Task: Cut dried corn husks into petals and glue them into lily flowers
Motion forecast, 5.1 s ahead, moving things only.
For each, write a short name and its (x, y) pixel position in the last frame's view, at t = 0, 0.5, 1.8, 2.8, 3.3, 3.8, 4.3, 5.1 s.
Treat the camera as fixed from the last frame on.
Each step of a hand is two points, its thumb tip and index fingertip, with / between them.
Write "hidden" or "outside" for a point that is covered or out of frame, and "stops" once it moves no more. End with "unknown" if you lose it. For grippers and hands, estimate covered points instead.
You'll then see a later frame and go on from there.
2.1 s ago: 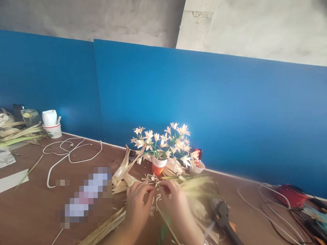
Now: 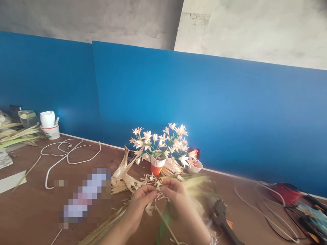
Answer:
small corn husk lily flower: (158, 185) (161, 194) (161, 191) (159, 191) (159, 191) (158, 188) stops
left hand: (158, 191)/(156, 194) (162, 201)/(158, 204) (158, 194)/(159, 195) (156, 199)/(160, 200) (156, 198)/(159, 204) (158, 191)/(156, 198) (158, 192)/(156, 199) (157, 190)/(156, 196)
right hand: (160, 188)/(162, 184) (164, 192)/(161, 186) (161, 195)/(161, 184) (165, 196)/(161, 187) (164, 197)/(161, 188) (160, 187)/(160, 190) (161, 186)/(160, 191) (164, 191)/(163, 198)

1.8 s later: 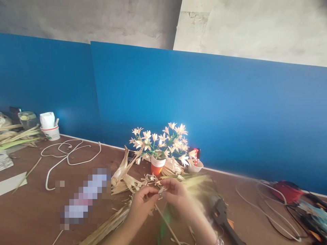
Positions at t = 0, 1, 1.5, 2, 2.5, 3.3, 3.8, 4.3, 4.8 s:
left hand: (158, 194)/(160, 195) (157, 199)/(160, 200) (156, 198)/(160, 204) (158, 191)/(156, 198) (158, 192)/(156, 198) (157, 190)/(156, 195) (161, 195)/(160, 204) (164, 201)/(163, 201) (161, 196)/(161, 200)
right hand: (162, 194)/(161, 184) (165, 196)/(162, 187) (165, 197)/(162, 188) (160, 187)/(160, 189) (161, 186)/(160, 191) (164, 191)/(163, 198) (162, 191)/(158, 193) (161, 188)/(163, 195) (161, 189)/(163, 194)

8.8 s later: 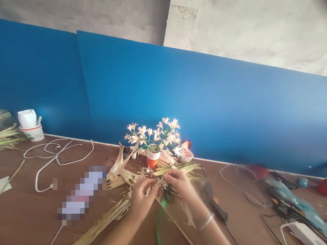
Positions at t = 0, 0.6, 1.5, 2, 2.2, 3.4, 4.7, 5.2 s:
black hot glue gun: (211, 198) (211, 198) (211, 198) (211, 198) (208, 194) (165, 191) (182, 180) (210, 189)
small corn husk lily flower: (161, 182) (162, 184) (160, 184) (161, 185) (162, 182) (152, 175) (162, 184) (162, 183)
left hand: (156, 185)/(157, 183) (159, 189)/(161, 191) (160, 191)/(161, 200) (161, 190)/(162, 199) (158, 185)/(159, 193) (152, 182)/(155, 190) (159, 188)/(161, 196) (159, 186)/(162, 194)
right hand: (162, 176)/(164, 180) (159, 177)/(161, 180) (159, 178)/(159, 181) (162, 177)/(161, 176) (202, 188)/(201, 182) (166, 193)/(169, 200) (181, 191)/(180, 193) (213, 199)/(213, 194)

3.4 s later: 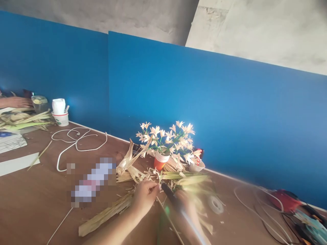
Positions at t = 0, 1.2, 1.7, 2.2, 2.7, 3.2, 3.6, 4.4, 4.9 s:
black hot glue gun: (172, 198) (194, 190) (224, 209) (220, 215) stops
small corn husk lily flower: (158, 177) (168, 189) (168, 188) (166, 187) (153, 172) (156, 173) (157, 175) stops
left hand: (157, 185)/(160, 194) (165, 193)/(166, 202) (165, 191)/(167, 199) (161, 185)/(163, 192) (153, 177)/(156, 179) (153, 179)/(157, 181) (154, 182)/(158, 184) (156, 184)/(158, 189) (156, 184)/(159, 190)
right hand: (171, 199)/(174, 208) (187, 202)/(186, 203) (223, 219)/(223, 214) (222, 220)/(219, 210) (159, 192)/(156, 191) (165, 178)/(163, 181) (164, 179)/(161, 181) stops

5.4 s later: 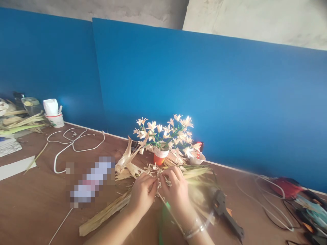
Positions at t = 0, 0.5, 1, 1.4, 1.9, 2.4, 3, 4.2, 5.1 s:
black hot glue gun: (221, 207) (221, 207) (221, 207) (221, 207) (221, 207) (221, 206) (175, 196) (171, 192) (170, 192)
left hand: (156, 180)/(158, 186) (155, 181)/(157, 189) (156, 181)/(158, 189) (155, 178)/(159, 178) (155, 175)/(159, 178) (158, 177)/(161, 180) (159, 179)/(161, 187) stops
right hand: (165, 176)/(162, 177) (165, 176)/(162, 178) (165, 176)/(162, 178) (163, 178)/(164, 175) (196, 185)/(197, 189) (236, 225)/(230, 209) (173, 196)/(174, 204) (167, 190)/(169, 199) (167, 190)/(170, 200)

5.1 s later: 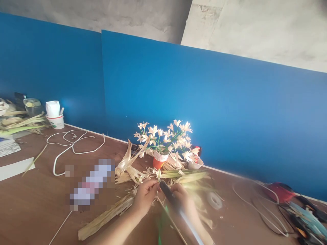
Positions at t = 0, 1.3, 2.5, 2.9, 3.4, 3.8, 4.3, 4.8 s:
black hot glue gun: (170, 195) (170, 195) (169, 195) (169, 195) (169, 195) (169, 195) (198, 204) (219, 211)
small corn husk lily flower: (157, 175) (157, 175) (157, 174) (157, 174) (157, 174) (158, 175) (167, 187) (150, 170)
left hand: (160, 182)/(161, 191) (160, 182)/(161, 192) (160, 183)/(161, 193) (159, 182)/(161, 192) (159, 182)/(161, 192) (160, 182)/(161, 193) (164, 189)/(164, 198) (152, 177)/(154, 178)

